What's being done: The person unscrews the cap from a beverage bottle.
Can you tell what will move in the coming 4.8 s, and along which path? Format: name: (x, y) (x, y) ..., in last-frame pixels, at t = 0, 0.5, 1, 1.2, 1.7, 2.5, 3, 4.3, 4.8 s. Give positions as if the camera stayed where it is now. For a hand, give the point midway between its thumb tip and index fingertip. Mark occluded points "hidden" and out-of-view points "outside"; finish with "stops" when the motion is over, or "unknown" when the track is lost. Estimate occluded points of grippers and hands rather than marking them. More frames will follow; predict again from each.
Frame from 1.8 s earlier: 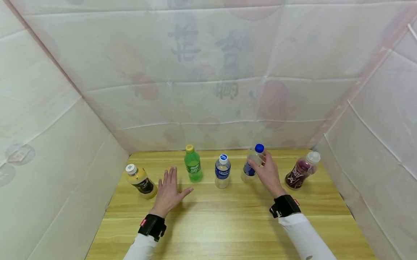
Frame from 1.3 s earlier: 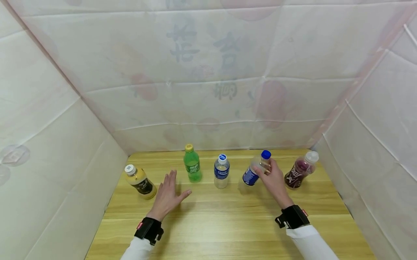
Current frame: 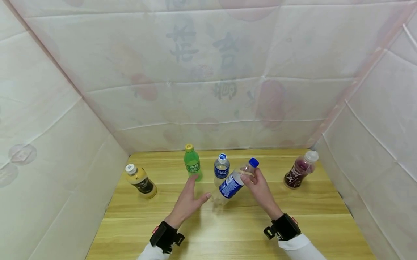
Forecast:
clear bottle with blue label and blue neck ring: (233, 183) (225, 185) (224, 185) (223, 185) (221, 188) (219, 190) (220, 191) stops
blue bottle cap: (253, 162) (245, 164) (240, 167) (240, 167) (240, 172) (240, 175) stops
left hand: (201, 186) (218, 190) (222, 189) (222, 189) (218, 191) (214, 194) (215, 195) (218, 199) (218, 200)
right hand: (242, 172) (233, 174) (228, 176) (228, 176) (237, 170) (233, 178) (234, 179) stops

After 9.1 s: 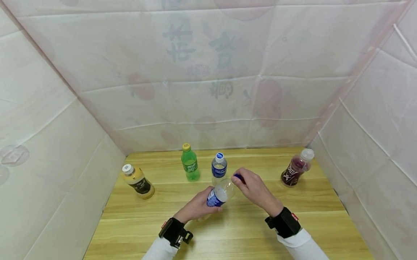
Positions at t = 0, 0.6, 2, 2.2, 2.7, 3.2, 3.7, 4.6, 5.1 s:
left hand: (218, 202) (217, 202) (213, 196) stops

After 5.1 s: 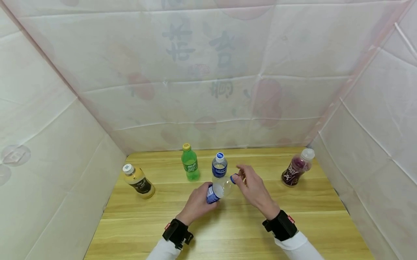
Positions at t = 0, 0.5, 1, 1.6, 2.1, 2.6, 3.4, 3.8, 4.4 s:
right hand: (232, 172) (230, 180) (229, 179) (229, 178) (231, 178) (229, 178) (230, 176) (229, 178) (229, 181)

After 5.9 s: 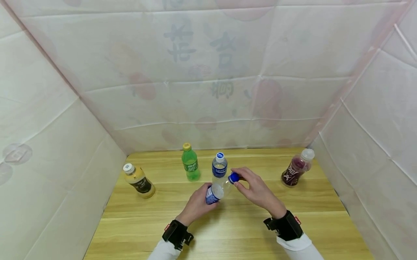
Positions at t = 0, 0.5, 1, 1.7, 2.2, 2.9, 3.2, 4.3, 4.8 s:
blue bottle cap: (234, 178) (235, 177) (235, 177) (241, 177) (248, 187) (251, 198) (252, 199) hidden hidden
right hand: (230, 179) (230, 180) (230, 180) (236, 180) (244, 190) (247, 201) (248, 203) (238, 183) (228, 185)

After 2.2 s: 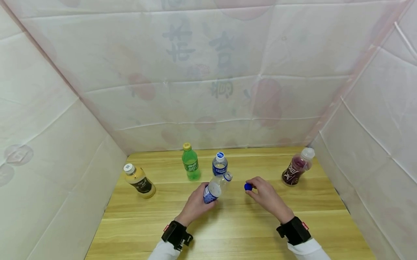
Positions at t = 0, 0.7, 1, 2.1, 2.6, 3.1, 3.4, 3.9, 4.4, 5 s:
clear bottle with blue label and blue neck ring: (213, 191) (213, 190) (213, 190) (218, 192) (221, 192) (222, 192) (224, 192) (245, 177) (250, 166) (249, 164)
blue bottle cap: (248, 186) (252, 197) (252, 199) hidden hidden hidden hidden (252, 199) stops
left hand: (211, 195) (211, 194) (211, 194) (217, 196) (220, 195) (221, 196) (219, 195) (205, 191) (200, 192) unknown
right hand: (244, 190) (248, 200) (248, 202) (239, 183) (228, 184) (225, 187) (230, 184) (250, 170) (251, 159) (250, 156)

